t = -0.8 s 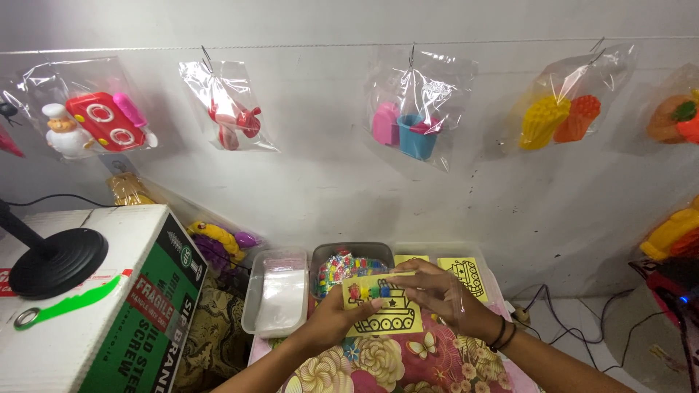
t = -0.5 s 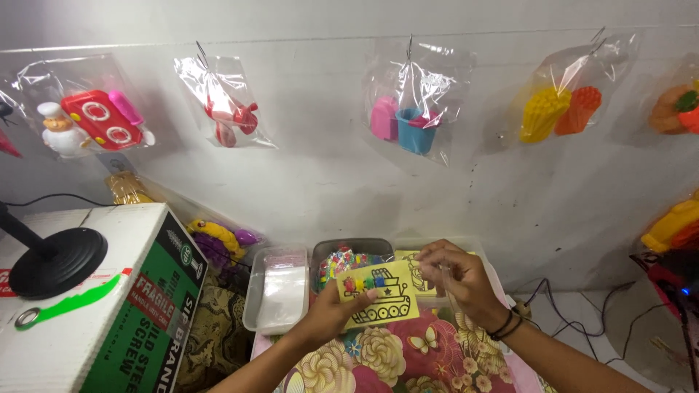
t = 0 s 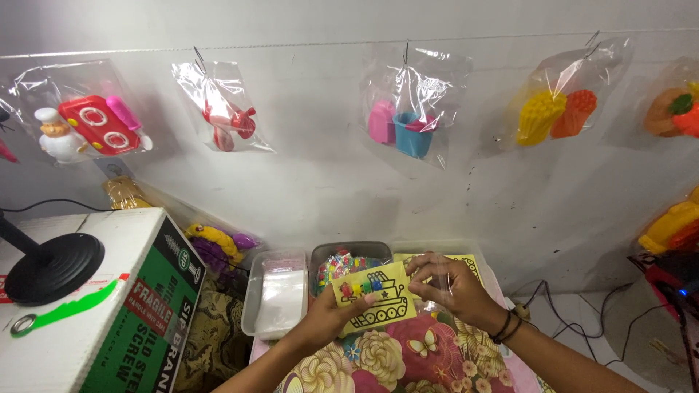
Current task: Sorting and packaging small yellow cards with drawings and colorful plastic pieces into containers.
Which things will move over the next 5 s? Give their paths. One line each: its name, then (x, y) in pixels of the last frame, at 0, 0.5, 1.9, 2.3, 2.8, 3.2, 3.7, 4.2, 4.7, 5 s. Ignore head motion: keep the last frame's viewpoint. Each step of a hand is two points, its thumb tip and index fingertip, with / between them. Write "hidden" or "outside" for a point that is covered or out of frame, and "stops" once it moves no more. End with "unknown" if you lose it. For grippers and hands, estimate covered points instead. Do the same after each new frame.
yellow tank card with colorful pieces in a clear bag: (375, 297) (370, 294) (370, 295) (373, 294) (368, 291) (368, 297) (369, 299) (361, 304) (365, 301) (355, 284)
thin clear plastic strip: hidden hidden hidden hidden hidden hidden hidden (415, 286) (425, 277) (414, 262)
left hand: (375, 297)/(381, 288) (371, 292)/(378, 289) (369, 292)/(377, 286) (370, 291)/(377, 291) (367, 290)/(372, 277) (368, 294)/(374, 285) (368, 298)/(377, 290) (361, 304)/(370, 298) (365, 299)/(369, 298) (355, 285)/(363, 279)
right hand: (410, 286)/(409, 289) (406, 287)/(404, 288) (444, 308)/(397, 294) (416, 297)/(391, 286) (433, 271)/(393, 282) (418, 304)/(388, 293) (412, 306)/(384, 303) (424, 271)/(397, 288) (425, 264)/(406, 272) (414, 279)/(413, 291)

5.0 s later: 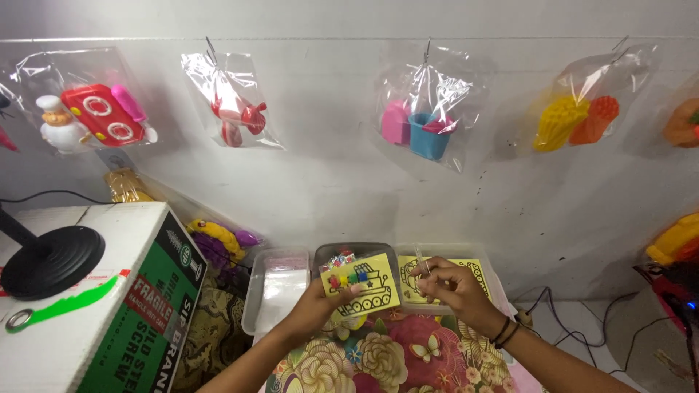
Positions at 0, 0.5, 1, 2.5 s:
yellow tank card with colorful pieces in a clear bag: (360, 286) (339, 279) (342, 286) (395, 311)
left hand: (361, 288)/(368, 282) (351, 276)/(349, 285) (344, 287)/(350, 285) (384, 300)/(382, 305)
right hand: (420, 283)/(419, 295) (430, 290)/(427, 281) (414, 279)/(409, 271) (404, 294)/(417, 297)

